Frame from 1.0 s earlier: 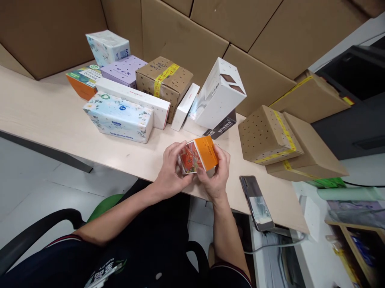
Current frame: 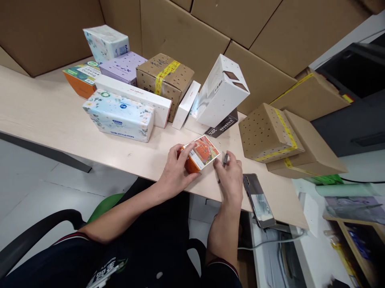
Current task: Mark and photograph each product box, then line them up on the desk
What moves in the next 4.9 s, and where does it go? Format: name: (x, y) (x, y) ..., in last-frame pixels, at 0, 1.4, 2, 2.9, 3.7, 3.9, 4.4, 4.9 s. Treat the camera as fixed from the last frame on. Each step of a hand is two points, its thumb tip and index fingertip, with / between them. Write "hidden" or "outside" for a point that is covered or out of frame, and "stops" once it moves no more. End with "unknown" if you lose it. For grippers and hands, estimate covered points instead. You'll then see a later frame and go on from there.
black and clear pen: (224, 163) (242, 154) (235, 153) (257, 161) (212, 178) stops
smartphone in clear case: (259, 200) (259, 200) (259, 200) (259, 200) (259, 200) (259, 200) (254, 195) (283, 204)
left hand: (198, 174)/(195, 143) (194, 173)/(205, 165) stops
right hand: (219, 158)/(226, 151) (222, 140)/(224, 145) (214, 143)/(213, 152) (244, 141)/(240, 143) (236, 169)/(241, 157) (242, 189)/(262, 182) (245, 189)/(264, 183) (302, 200)/(283, 171)

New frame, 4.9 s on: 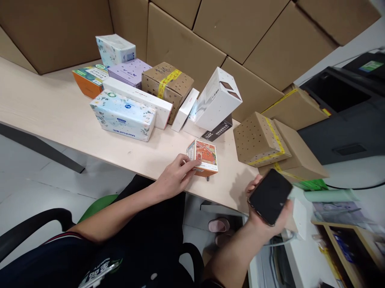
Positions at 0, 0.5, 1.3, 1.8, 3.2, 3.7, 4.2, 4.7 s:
small orange box: (203, 158) (203, 156) (195, 151) (203, 157) (203, 155) (238, 135) (232, 134) hidden
smartphone in clear case: (270, 197) (225, 186) (209, 175) (264, 194) (253, 198) stops
left hand: (192, 170)/(201, 163) (192, 171)/(201, 163) (192, 175)/(199, 165) (192, 171)/(200, 163) (180, 170)/(196, 155) (182, 170)/(196, 160) (186, 170)/(197, 161) (187, 170)/(197, 163)
right hand: (289, 199)/(272, 173) (241, 182)/(213, 169) (225, 168)/(205, 160) (266, 192)/(266, 180) (197, 164)/(212, 151) (233, 141)/(248, 133) (236, 131)/(238, 126) (225, 123)/(230, 122)

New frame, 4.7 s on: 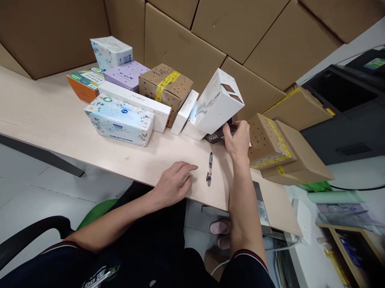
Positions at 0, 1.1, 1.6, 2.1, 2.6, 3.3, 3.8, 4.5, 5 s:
black and clear pen: (209, 169) hidden hidden hidden hidden hidden hidden (233, 166) (251, 171)
dark BUJI 20% snack box: (221, 132) (198, 162) (199, 165) (192, 159) (195, 155) (198, 160) (192, 156) (190, 159) (194, 164)
left hand: (188, 176)/(198, 169) (169, 158)/(174, 146) (170, 158)/(175, 143) (162, 147)/(170, 137) (155, 154)/(169, 141) (179, 168)/(174, 139) (174, 163)/(168, 135) (174, 159)/(171, 138) (177, 163)/(181, 151)
right hand: (227, 126)/(231, 124) (223, 167)/(222, 154) (235, 160)/(228, 146) (205, 171)/(217, 153) (202, 172)/(205, 165) (219, 168)/(207, 165) (206, 170)/(204, 166) (230, 168)/(237, 163) (249, 160)/(238, 158)

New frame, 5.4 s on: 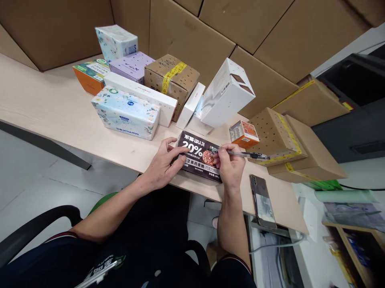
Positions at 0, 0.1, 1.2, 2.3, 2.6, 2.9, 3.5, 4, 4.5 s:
black and clear pen: (241, 154) (240, 154) (238, 153) (226, 168) stops
smartphone in clear case: (262, 201) (262, 201) (262, 201) (262, 201) (262, 201) (260, 192) (278, 210) (213, 186) (208, 173)
dark BUJI 20% snack box: (200, 157) (199, 156) (199, 156) (201, 158) (201, 156) (201, 158) (201, 157) (192, 152) (190, 151)
left hand: (183, 157)/(188, 150) (183, 157)/(188, 149) (183, 157)/(188, 149) (190, 168)/(190, 148) stops
right hand: (219, 146)/(220, 150) (218, 146)/(217, 151) (216, 146)/(214, 151) (242, 171)/(246, 159) (249, 190)/(270, 189) (251, 188)/(267, 189) (295, 200)/(269, 175) (232, 166)/(205, 161) (229, 164)/(204, 158)

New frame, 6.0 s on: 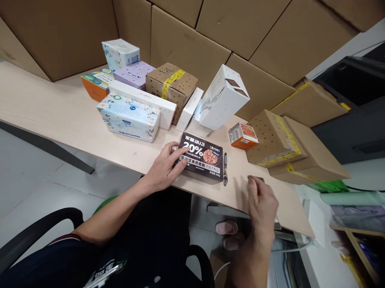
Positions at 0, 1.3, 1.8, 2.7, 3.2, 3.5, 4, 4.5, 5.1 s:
smartphone in clear case: (258, 189) (265, 201) stops
dark BUJI 20% snack box: (200, 158) (264, 124) (265, 121) stops
white Super Meal box: (222, 98) (222, 98) (222, 98) (209, 146) (206, 151) (203, 154) (199, 149) (207, 150) (207, 147)
left hand: (185, 160)/(189, 149) (181, 165)/(186, 150) (182, 164)/(186, 151) (178, 159)/(175, 134) (183, 162)/(180, 133) (185, 167)/(182, 134) (172, 150)/(175, 138) (171, 155)/(177, 139) (189, 161)/(182, 131)
right hand: (249, 180)/(248, 178) (256, 137)/(282, 136) (217, 105)/(258, 84) (230, 164)/(239, 141) (231, 156)/(232, 137) (227, 150)/(219, 141) (214, 165)/(227, 137) (214, 164)/(225, 141) (235, 147)/(217, 146)

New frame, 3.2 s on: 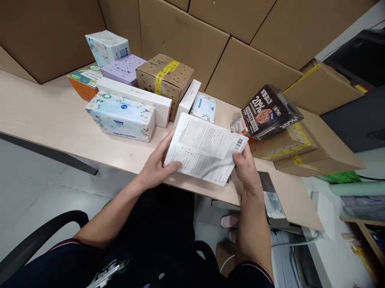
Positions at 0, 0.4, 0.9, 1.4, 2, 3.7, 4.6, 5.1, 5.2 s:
black and clear pen: (226, 166) (226, 166) (226, 166) (226, 166) (226, 166) (254, 150) (247, 149) (248, 149) (253, 151)
white Super Meal box: (205, 149) (202, 151) (198, 147) (206, 147) (207, 144) (203, 140) stops
left hand: (182, 162)/(177, 130) (183, 167)/(178, 132) (168, 149)/(172, 137) (168, 155)/(174, 138) (188, 161)/(179, 128) stops
right hand: (233, 153)/(233, 131) (229, 146)/(220, 137) (215, 163)/(228, 131) (215, 161)/(226, 137) (237, 142)/(217, 142) (237, 132)/(234, 135) (230, 135)/(226, 140) (230, 135)/(227, 141) (236, 134)/(232, 140)

